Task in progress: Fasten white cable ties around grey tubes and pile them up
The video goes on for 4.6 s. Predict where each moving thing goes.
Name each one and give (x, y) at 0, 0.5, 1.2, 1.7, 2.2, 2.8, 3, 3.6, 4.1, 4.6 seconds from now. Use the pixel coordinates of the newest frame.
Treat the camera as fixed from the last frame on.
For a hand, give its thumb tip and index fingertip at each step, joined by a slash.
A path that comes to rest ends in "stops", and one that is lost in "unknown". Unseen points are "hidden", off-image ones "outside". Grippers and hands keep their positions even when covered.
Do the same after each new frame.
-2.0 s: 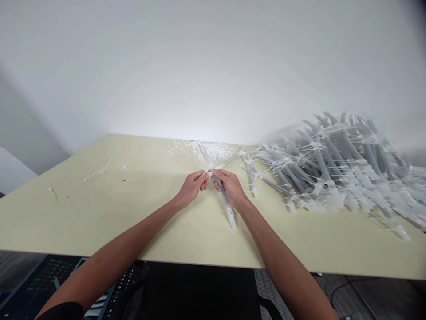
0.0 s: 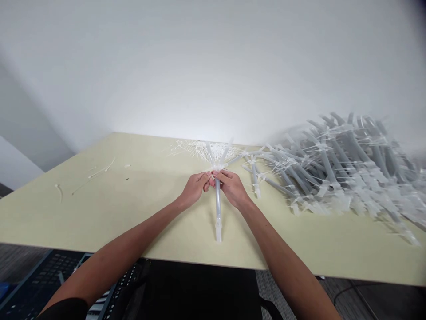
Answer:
Y-shaped grey tube assembly: (218, 181) (218, 178) (217, 182) (217, 181) (217, 181) (217, 185) (216, 184) (216, 184) (223, 182) (230, 169)
white cable tie: (212, 175) (213, 173) (210, 174) (211, 174) (210, 172) (211, 176) (210, 176) (210, 177) (214, 180) (221, 166)
left hand: (210, 172)/(213, 186) (211, 172)/(216, 182) (216, 176)/(223, 181) (214, 174)/(221, 182) (211, 176)/(212, 187) (208, 173)/(208, 181) (210, 176)/(207, 183) (209, 175)/(207, 183) (210, 177)/(210, 187) (194, 157)/(194, 154)
right hand: (216, 173)/(214, 178) (221, 169)/(213, 169) (218, 168)/(213, 169) (220, 168)/(214, 169) (216, 175)/(215, 175) (215, 177)/(209, 175) (214, 178)/(209, 176) (214, 177)/(212, 179) (218, 172)/(218, 177) (229, 167)/(224, 163)

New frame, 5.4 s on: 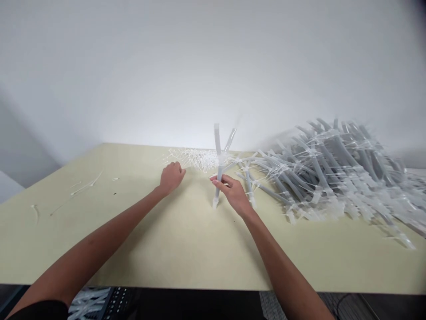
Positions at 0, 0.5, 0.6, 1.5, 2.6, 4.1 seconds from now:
white cable tie: (184, 169) (209, 195) (211, 195) (214, 197) (207, 192) (206, 195)
left hand: (181, 170)/(180, 171) (200, 194)/(202, 195) (200, 194)/(202, 196) (220, 203)/(212, 202) (207, 189)/(203, 194) (204, 192)/(203, 195)
right hand: (217, 182)/(213, 180) (216, 188)/(216, 194) (217, 187)/(217, 194) (215, 188)/(217, 195) (211, 184)/(208, 185) (206, 195)/(208, 189)

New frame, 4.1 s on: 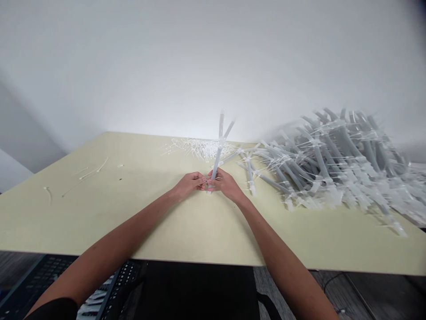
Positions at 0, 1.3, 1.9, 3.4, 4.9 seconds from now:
right hand: (208, 182)/(210, 177) (212, 173)/(209, 175) (209, 181)/(211, 177) (213, 172)/(212, 175) (211, 178)/(207, 172)

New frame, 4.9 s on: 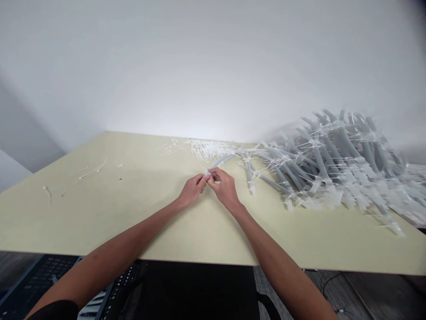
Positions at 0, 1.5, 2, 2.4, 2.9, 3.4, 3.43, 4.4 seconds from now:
Y-shaped grey tube assembly: (223, 160) (223, 160) (223, 160) (222, 160) (222, 151) (226, 155) (227, 153) (236, 163)
white cable tie: (208, 177) (208, 177) (208, 177) (208, 176) (208, 172) (218, 169) (218, 169) (212, 172)
left hand: (207, 176)/(205, 187) (208, 177)/(205, 187) (208, 177)/(205, 187) (208, 176)/(205, 187) (208, 174)/(209, 180) (215, 170)/(213, 176) (216, 170)/(213, 175) (212, 172)/(212, 177)
right hand: (212, 178)/(208, 172) (212, 179)/(208, 173) (213, 178)/(209, 173) (212, 178)/(208, 173) (217, 170)/(217, 162) (226, 164)/(220, 164) (225, 165)/(220, 165) (220, 169)/(217, 168)

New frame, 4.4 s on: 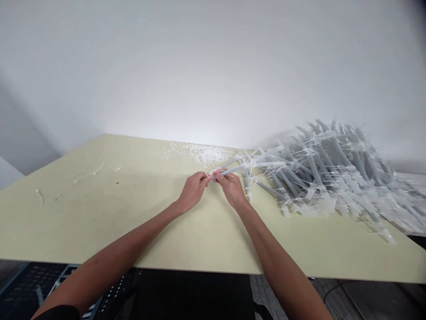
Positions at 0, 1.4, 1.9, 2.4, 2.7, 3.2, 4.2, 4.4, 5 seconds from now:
Y-shaped grey tube assembly: (234, 169) (239, 160) (239, 162) (236, 173) (243, 173) (244, 172) (237, 169) (239, 171) (231, 176)
white cable tie: (211, 178) hidden (215, 177) (214, 188) (217, 191) (214, 190) (240, 179) (248, 178) (243, 205)
left hand: (210, 177)/(210, 183) (250, 182)/(244, 173) (217, 182)/(216, 183) (215, 190)/(215, 192) (219, 194)/(220, 198) (218, 192)/(219, 201) (238, 197)/(239, 191) (246, 196)/(247, 190) (233, 219)/(238, 217)
right hand: (219, 175)/(215, 174) (242, 164)/(232, 167) (224, 171)/(220, 172) (233, 166)/(233, 176) (235, 167)/(239, 180) (235, 167)/(239, 181) (237, 157)/(222, 160) (236, 157)/(221, 165) (229, 164)/(225, 170)

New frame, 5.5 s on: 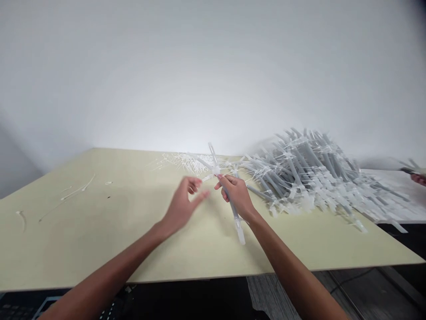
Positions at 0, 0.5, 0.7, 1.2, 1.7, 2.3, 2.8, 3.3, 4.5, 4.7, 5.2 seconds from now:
Y-shaped grey tube assembly: (223, 184) (216, 194) (215, 195) (215, 192) (219, 188) (216, 184) (220, 170) (216, 169) (225, 168) (226, 167) (222, 167)
white cable tie: (242, 220) (246, 237) (245, 238) (250, 240) (223, 234) (219, 220) (204, 194) (202, 193) hidden hidden hidden
white cable tie: hidden hidden hidden hidden hidden hidden hidden (183, 163) (207, 192) (208, 191) (212, 196)
left hand: (209, 195)/(203, 184) (207, 174)/(212, 180) (207, 174)/(210, 181) (204, 171)/(210, 173) (208, 183)/(214, 186) (203, 179)/(206, 185) (178, 170)/(182, 165) (182, 164)/(183, 164) (202, 197)/(201, 201) (203, 195)/(202, 199) (210, 201)/(206, 198)
right hand: (222, 175)/(218, 184) (217, 187)/(210, 197) (217, 187)/(210, 199) (219, 185)/(209, 191) (222, 183)/(218, 183) (219, 180)/(215, 182) (225, 167)/(219, 166) (211, 190)/(209, 190) (213, 191)/(212, 189) stops

